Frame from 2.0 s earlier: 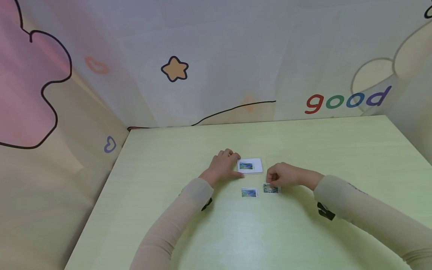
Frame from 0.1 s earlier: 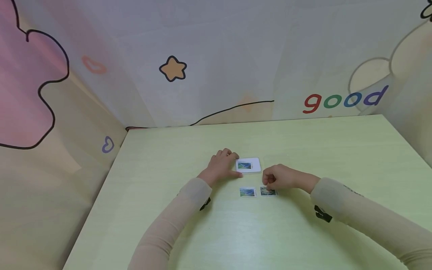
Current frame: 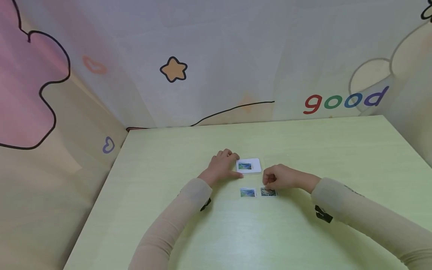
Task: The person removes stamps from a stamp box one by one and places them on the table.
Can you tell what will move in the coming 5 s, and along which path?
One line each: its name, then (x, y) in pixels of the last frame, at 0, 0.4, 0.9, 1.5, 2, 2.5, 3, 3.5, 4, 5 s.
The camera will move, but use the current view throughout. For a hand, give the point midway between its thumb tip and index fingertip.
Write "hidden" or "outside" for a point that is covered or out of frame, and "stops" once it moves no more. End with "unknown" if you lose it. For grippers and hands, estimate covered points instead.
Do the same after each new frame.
right hand: (265, 183) (261, 178) (254, 169) (249, 163) (246, 163) (245, 164) (245, 164) (246, 164) (245, 164) (248, 162)

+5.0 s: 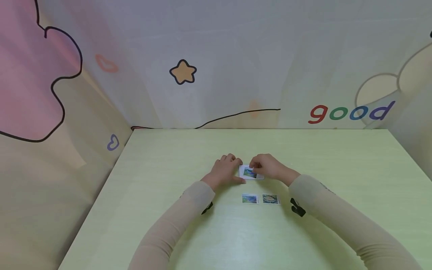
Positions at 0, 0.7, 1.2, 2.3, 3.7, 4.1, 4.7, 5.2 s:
blue-green landscape stamp: (250, 173) (254, 174) (259, 183) (264, 208) (263, 213) stops
right hand: (251, 167) (254, 169) (260, 177) (263, 200) (262, 203) (262, 202) (261, 185) (261, 175)

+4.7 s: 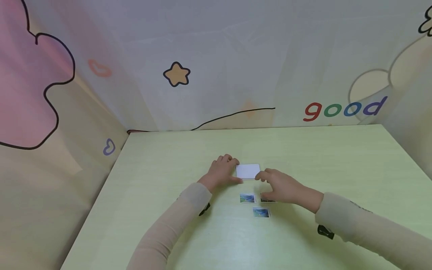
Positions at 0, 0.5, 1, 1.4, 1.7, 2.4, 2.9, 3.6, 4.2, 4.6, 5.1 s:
clear plastic box lid: (278, 168) (278, 168) (278, 168) (278, 168) (278, 168) (276, 169) (276, 169) (276, 169) (270, 168) (265, 168) (256, 166)
right hand: (258, 184) (258, 174) (264, 168) (269, 166) (271, 165) (272, 167) (273, 168) (273, 170) (268, 166) (264, 166) (257, 164)

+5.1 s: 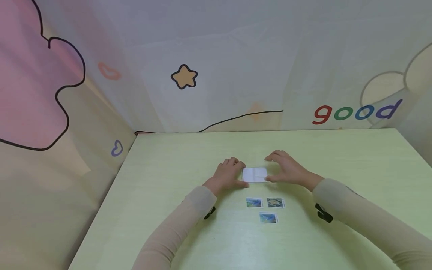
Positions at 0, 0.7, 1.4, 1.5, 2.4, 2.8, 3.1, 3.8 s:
clear plastic box lid: (264, 170) (257, 173) stops
right hand: (264, 168) (256, 170) (253, 172) stops

